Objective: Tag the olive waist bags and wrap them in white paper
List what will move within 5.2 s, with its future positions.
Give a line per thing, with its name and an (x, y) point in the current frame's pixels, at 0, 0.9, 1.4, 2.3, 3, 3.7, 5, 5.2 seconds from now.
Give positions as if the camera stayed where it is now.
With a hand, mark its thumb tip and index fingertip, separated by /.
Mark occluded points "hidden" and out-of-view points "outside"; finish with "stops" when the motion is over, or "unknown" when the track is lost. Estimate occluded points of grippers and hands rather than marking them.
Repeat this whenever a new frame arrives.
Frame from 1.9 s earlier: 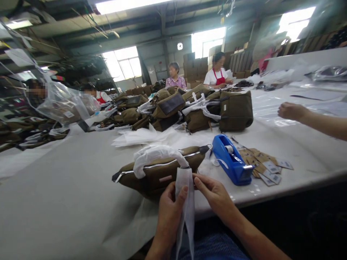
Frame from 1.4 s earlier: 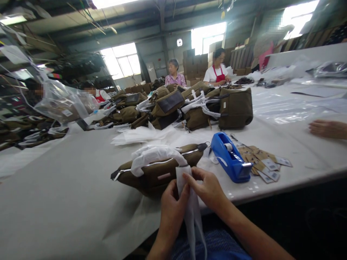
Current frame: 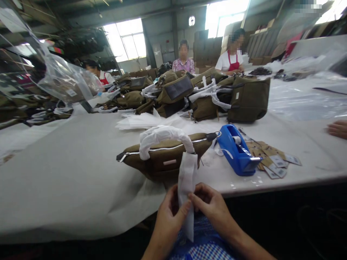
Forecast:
white paper strap sleeve: (187, 189) (182, 185) (181, 185) (183, 190) (186, 188) (190, 169) (189, 157) (189, 157)
left hand: (188, 195)/(184, 184) (186, 195)/(180, 187) (184, 195)/(178, 186) (183, 201)/(180, 187) (190, 197)/(179, 179) (216, 186)/(226, 179) (270, 142)/(266, 140) (267, 140)/(261, 139)
right hand: (188, 196)/(190, 198) (261, 150)/(256, 150) (254, 167)/(253, 171) (182, 192)/(184, 193) (185, 194)/(181, 184) (279, 157)/(276, 152) (294, 137)/(284, 138) (296, 138)/(288, 138)

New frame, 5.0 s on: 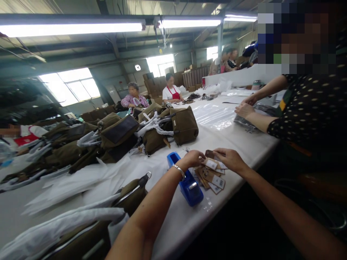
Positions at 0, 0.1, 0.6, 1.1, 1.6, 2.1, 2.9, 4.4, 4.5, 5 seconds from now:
olive waist bag: (87, 233) (87, 233) (87, 233) (87, 233) (87, 233) (87, 233) outside (66, 257) stops
brown hang tag with barcode: (211, 162) (212, 162) (206, 171) (208, 166) (213, 163) (194, 232) outside outside outside outside
left hand: (205, 161)/(204, 158) (203, 159)/(201, 158) (202, 159)/(200, 158) (201, 159)/(198, 157) (199, 155)/(197, 151) outside/(152, 251) outside/(64, 257) outside outside outside
right hand: (215, 152)/(212, 154) (217, 152)/(214, 152) (204, 157)/(202, 157) (200, 155)/(200, 158) (207, 148)/(206, 150) (184, 216)/(187, 218) outside outside outside outside

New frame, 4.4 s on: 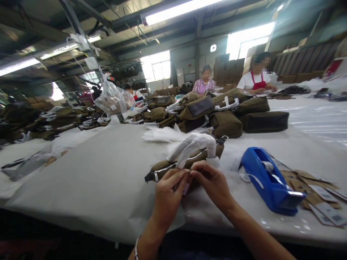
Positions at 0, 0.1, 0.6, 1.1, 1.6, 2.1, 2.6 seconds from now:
brown hang tag with barcode: (187, 186) (188, 185) (185, 191) (186, 187) (186, 182) (183, 189) (182, 193)
left hand: (187, 177)/(191, 171) (186, 177)/(191, 171) (187, 177)/(189, 174) (185, 175)/(187, 174) (183, 176)/(186, 174) (183, 176)/(186, 176) (183, 176)/(184, 177)

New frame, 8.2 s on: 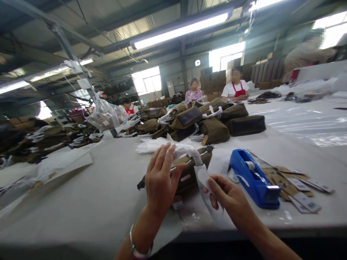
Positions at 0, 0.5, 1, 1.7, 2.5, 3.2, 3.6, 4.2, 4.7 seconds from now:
olive waist bag: (182, 177) (178, 179) (189, 201) (185, 202) (197, 216) (199, 218) (202, 221) (205, 218) (205, 216)
white paper strap sleeve: (208, 191) (203, 185) (213, 192) (256, 220) stops
white paper strip: (217, 209) (211, 199) (199, 159) (192, 160) (208, 155) (207, 155) (213, 156) (213, 161) (212, 157)
left hand: (181, 165)/(176, 150) (176, 139)/(172, 149) (201, 148)/(201, 167) (189, 147)/(185, 154) (208, 148)/(205, 148) (205, 149)/(204, 146) (210, 162)/(222, 152) (208, 158)/(215, 152) (215, 156)/(215, 152)
right hand: (208, 182)/(206, 190) (206, 174)/(202, 178) (202, 159)/(197, 167) (208, 172)/(206, 175) (221, 173)/(214, 155) (213, 155)/(213, 158) (212, 159)/(208, 164) (216, 155)/(216, 169) (213, 160)/(212, 164)

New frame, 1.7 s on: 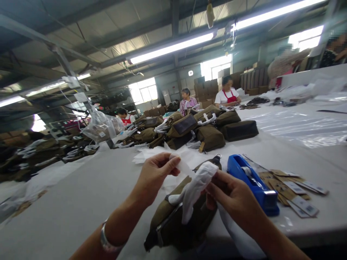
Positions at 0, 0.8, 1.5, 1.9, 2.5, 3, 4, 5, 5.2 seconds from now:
olive waist bag: (182, 215) (192, 230) (194, 233) (197, 236) (200, 233) (199, 230) (204, 224) (194, 203) (193, 202)
white paper strip: (187, 170) (201, 165) (201, 165) (206, 165) (206, 170) (205, 167) (245, 210) (202, 187) (203, 186)
left hand: (182, 158)/(180, 165) (199, 159)/(197, 159) (197, 160)/(196, 157) (202, 173)/(212, 163) (200, 168)/(206, 163) (205, 167)/(205, 163) (198, 182)/(196, 166) (200, 191)/(195, 177) (202, 192)/(195, 178)
right hand: (203, 182)/(201, 185) (213, 183)/(207, 165) (206, 165)/(206, 168) (204, 169)/(202, 174) (207, 166)/(209, 179) (205, 171)/(204, 175) (218, 175)/(211, 162) (203, 181)/(197, 170) (203, 186)/(197, 174)

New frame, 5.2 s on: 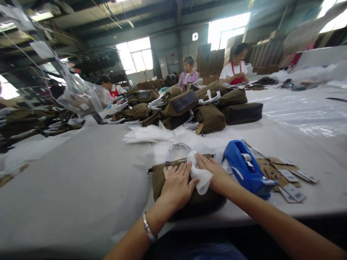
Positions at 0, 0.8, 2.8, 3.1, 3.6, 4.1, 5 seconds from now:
olive waist bag: (187, 189) (183, 192) (267, 119) stops
white paper strip: (200, 175) (193, 192) hidden hidden hidden hidden hidden
olive waist bag: (151, 120) (151, 120) (151, 120) (151, 120) (151, 120) (145, 116) (191, 148)
left hand: (197, 181)/(191, 165) (178, 184)/(177, 169) (184, 142)/(188, 138) (160, 147)/(164, 147) (161, 147)/(167, 148) (161, 148)/(168, 148) (141, 156)/(150, 149)
right hand: (198, 172)/(193, 160) (174, 174)/(173, 166) (224, 168)/(219, 157) (165, 136)/(163, 134) (156, 122)/(149, 117) (146, 112)/(147, 112) (209, 149)/(206, 149)

